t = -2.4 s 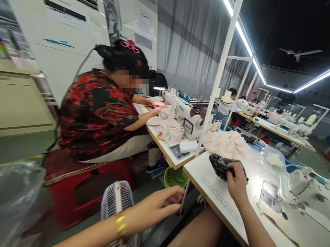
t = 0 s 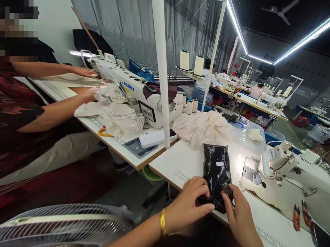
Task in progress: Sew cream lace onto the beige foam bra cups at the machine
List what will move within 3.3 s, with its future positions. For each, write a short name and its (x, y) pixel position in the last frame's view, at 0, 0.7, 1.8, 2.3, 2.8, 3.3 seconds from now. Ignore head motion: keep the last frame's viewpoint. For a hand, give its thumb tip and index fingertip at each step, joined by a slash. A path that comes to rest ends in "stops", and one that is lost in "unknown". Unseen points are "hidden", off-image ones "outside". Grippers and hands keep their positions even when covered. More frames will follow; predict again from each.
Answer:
black plastic packet: (217, 175) (220, 173) (229, 169) (229, 180) (232, 180) (264, 122)
black thread snips: (227, 191) (223, 193) (224, 191) (283, 206) stops
left hand: (209, 203)/(206, 202) (213, 198)/(209, 205) (219, 198)/(218, 204) (225, 162)/(230, 161) (245, 145)/(243, 139) (276, 85)/(267, 88)
right hand: (225, 195)/(223, 190) (222, 194)/(220, 188) (226, 192)/(225, 199) (258, 203)/(259, 194) (220, 205)/(218, 201) (229, 190)/(230, 189)

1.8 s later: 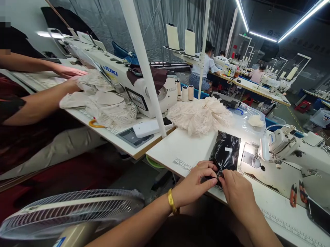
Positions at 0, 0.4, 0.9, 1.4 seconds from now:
black plastic packet: (225, 155) (226, 166) (229, 165) (263, 102)
black thread snips: (221, 176) (280, 188) stops
left hand: (217, 182)/(216, 188) (221, 148)/(227, 147) (244, 131)/(242, 125) (280, 55)/(269, 62)
right hand: (223, 177)/(223, 182) (256, 185)/(257, 177) (219, 187)/(217, 184) (228, 175)/(229, 173)

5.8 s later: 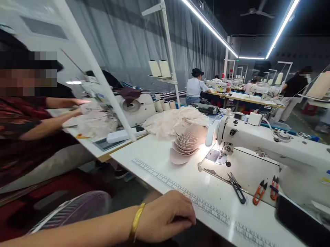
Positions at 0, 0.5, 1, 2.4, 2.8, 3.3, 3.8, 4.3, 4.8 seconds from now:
black thread snips: (237, 188) (237, 188) (237, 188) (269, 176) (262, 170) stops
orange thread snips: (274, 188) (274, 188) (273, 180) hidden (266, 186) stops
large stack of beige foam cups: (189, 143) (189, 143) (189, 143) (189, 143) (189, 143) (188, 140) (190, 137) (190, 137) (186, 135)

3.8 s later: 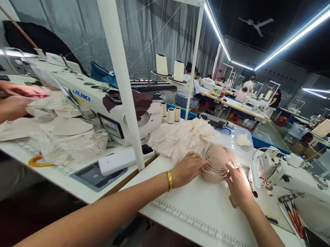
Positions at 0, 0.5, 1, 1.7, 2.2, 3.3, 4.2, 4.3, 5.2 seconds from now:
small stack of beige foam cups: hidden hidden (212, 194) (200, 211) (184, 189) (194, 195) (184, 179) stops
small stack of beige foam cups: hidden hidden hidden (251, 222) (244, 222) (241, 222) stops
left hand: (201, 170)/(207, 165) (200, 164)/(202, 169) (189, 180)/(196, 187) (183, 196)/(188, 208) (180, 175)/(186, 163) (205, 189)/(212, 184) (209, 182)/(208, 184) (210, 179)/(210, 181) (203, 178)/(203, 183)
right hand: (229, 176)/(224, 166) (227, 175)/(223, 176) (235, 196)/(230, 202) (219, 200)/(212, 202) (256, 213)/(254, 209) (239, 214)/(237, 201) (233, 184)/(233, 181) (230, 181)/(232, 177) (230, 177)/(226, 180)

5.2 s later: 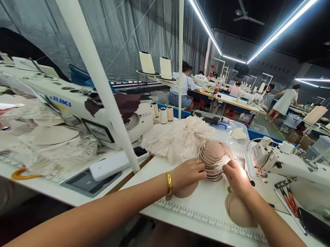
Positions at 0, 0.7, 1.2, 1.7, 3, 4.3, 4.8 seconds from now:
large stack of beige foam cups: (214, 159) (210, 155) (211, 156) (212, 155) (215, 150) stops
small stack of beige foam cups: (186, 188) (180, 183) stops
left hand: (200, 174)/(200, 178) (175, 175)/(172, 177) (192, 165)/(197, 158) (197, 162)/(199, 156) (193, 167)/(191, 170) (193, 155)/(204, 154) (195, 144)/(191, 153)
right hand: (226, 170)/(222, 173) (255, 207)/(258, 203) (217, 171)/(213, 170) (219, 164)/(217, 168) (230, 187)/(228, 189) (250, 202)/(248, 193) (220, 198)/(217, 195)

